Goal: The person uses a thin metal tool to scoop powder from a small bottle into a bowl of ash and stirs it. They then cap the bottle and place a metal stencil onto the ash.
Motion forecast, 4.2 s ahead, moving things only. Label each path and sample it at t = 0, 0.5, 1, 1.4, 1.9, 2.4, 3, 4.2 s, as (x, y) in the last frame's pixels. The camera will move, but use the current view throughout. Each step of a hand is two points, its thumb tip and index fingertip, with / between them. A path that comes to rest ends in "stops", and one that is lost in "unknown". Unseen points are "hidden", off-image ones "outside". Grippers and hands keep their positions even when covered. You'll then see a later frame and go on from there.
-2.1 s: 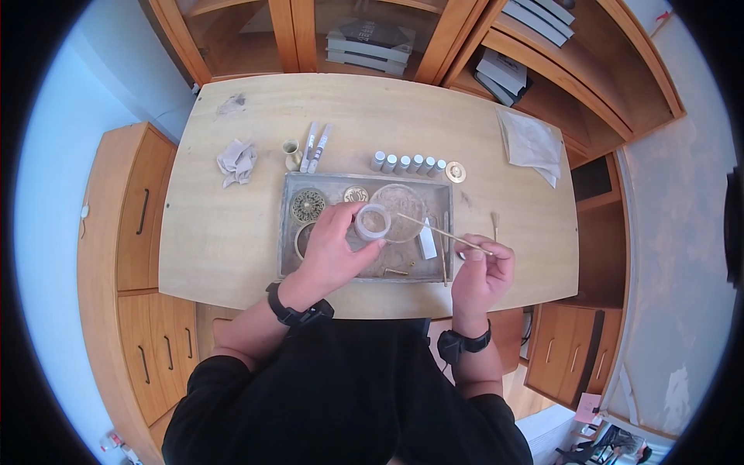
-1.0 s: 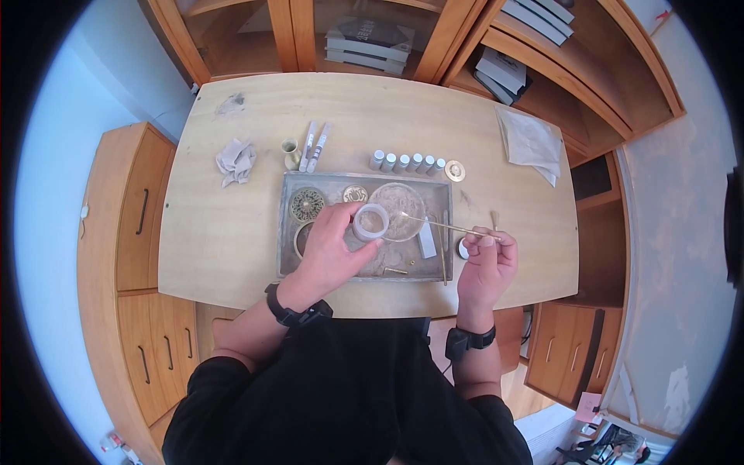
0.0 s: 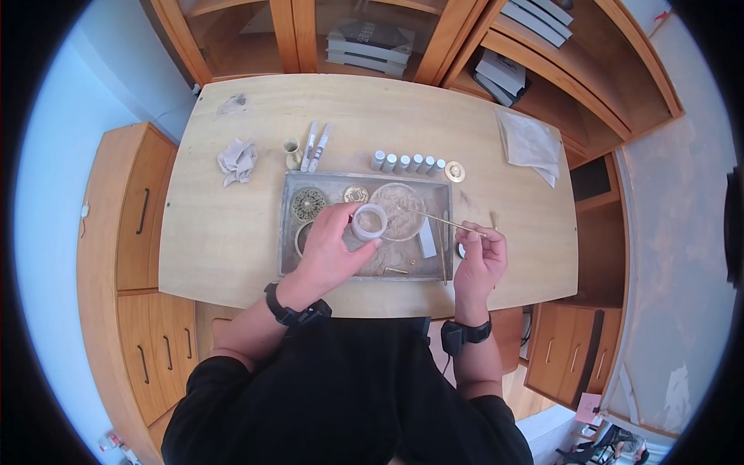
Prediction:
long thin brass spoon: (448, 222) (446, 224) (431, 229) (435, 235) (449, 234) (445, 234) (420, 230) (444, 222)
right hand: (474, 232)/(476, 228) (477, 232)/(479, 229) (466, 240)/(472, 236) (467, 250)/(476, 245) (479, 241)/(482, 236) (477, 237)/(480, 233) (455, 240)/(462, 236) (475, 229)/(477, 225)

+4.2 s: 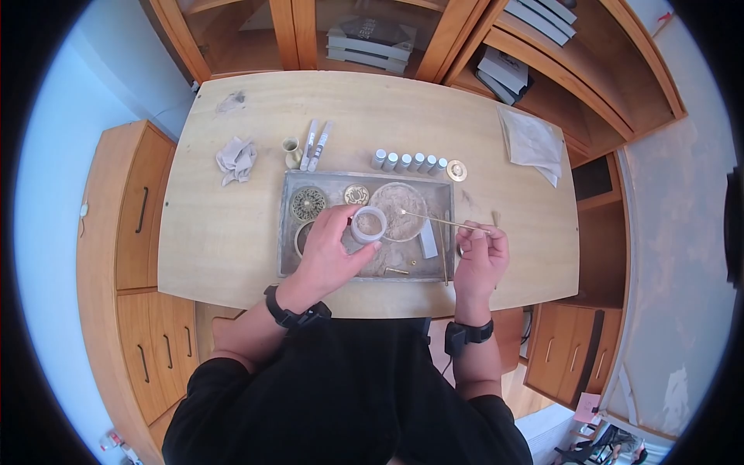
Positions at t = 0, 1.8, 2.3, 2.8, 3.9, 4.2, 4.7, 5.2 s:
long thin brass spoon: (446, 222) (449, 228) (446, 230) (455, 229) (442, 229) (447, 213) (446, 213) (430, 234)
right hand: (477, 230)/(479, 226) (487, 241)/(491, 235) (478, 244)/(485, 240) (481, 236)/(484, 233) (475, 242)/(482, 238) (478, 226)/(479, 223) (473, 225)/(475, 221) (468, 245)/(473, 240)

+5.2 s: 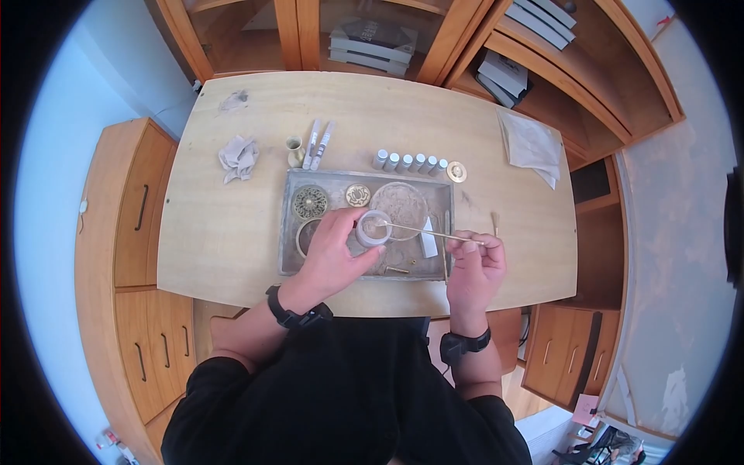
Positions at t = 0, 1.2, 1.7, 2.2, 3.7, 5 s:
long thin brass spoon: (431, 232) (442, 224) (429, 237) (449, 231) stops
right hand: (468, 243)/(474, 238) (475, 233)/(478, 230) (464, 248)/(471, 241) (475, 241)/(478, 237) (480, 243)/(487, 238) (485, 237)/(489, 233)

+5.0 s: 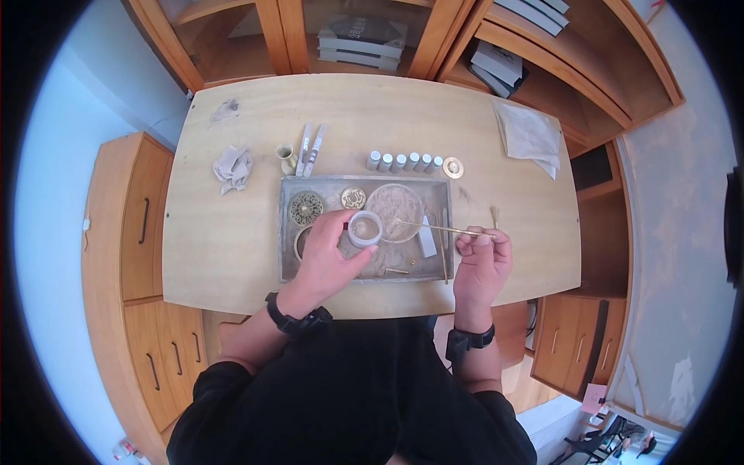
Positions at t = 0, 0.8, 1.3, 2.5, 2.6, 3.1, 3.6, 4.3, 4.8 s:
long thin brass spoon: (445, 229) (447, 226) (447, 233) (414, 235) (416, 238) (435, 233) (428, 228) (413, 235) (441, 232)
right hand: (482, 237)/(486, 232) (483, 243)/(488, 237) (469, 240)/(473, 234) (449, 244)/(456, 238) (450, 247)/(456, 241) (459, 238)/(462, 233) (458, 233)/(460, 229) (448, 243)/(455, 237) (471, 236)/(474, 231)

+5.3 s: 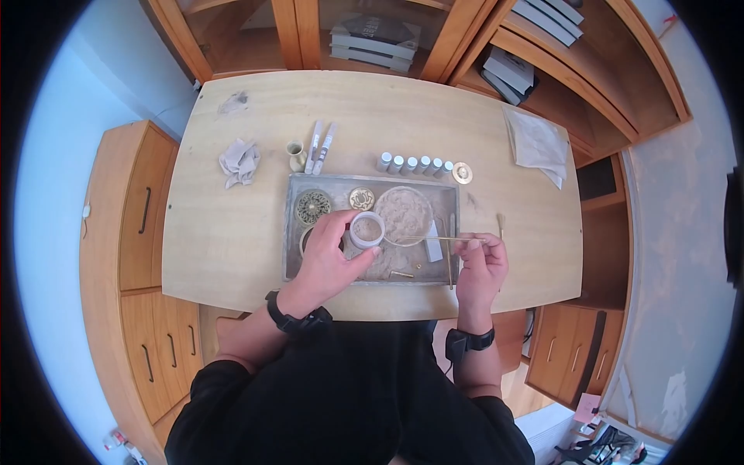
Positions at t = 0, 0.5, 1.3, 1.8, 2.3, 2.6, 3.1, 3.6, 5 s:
long thin brass spoon: (446, 238) (427, 233) (454, 239) (452, 242) (451, 239) (453, 232) (429, 235) (448, 232) (431, 239)
right hand: (473, 240)/(475, 237) (466, 242)/(473, 237) (486, 246)/(490, 241) (480, 245)/(481, 240) (485, 244)/(486, 239) (494, 242)/(497, 237) (466, 246)/(473, 241) (479, 243)/(481, 238) (468, 249)/(476, 245)

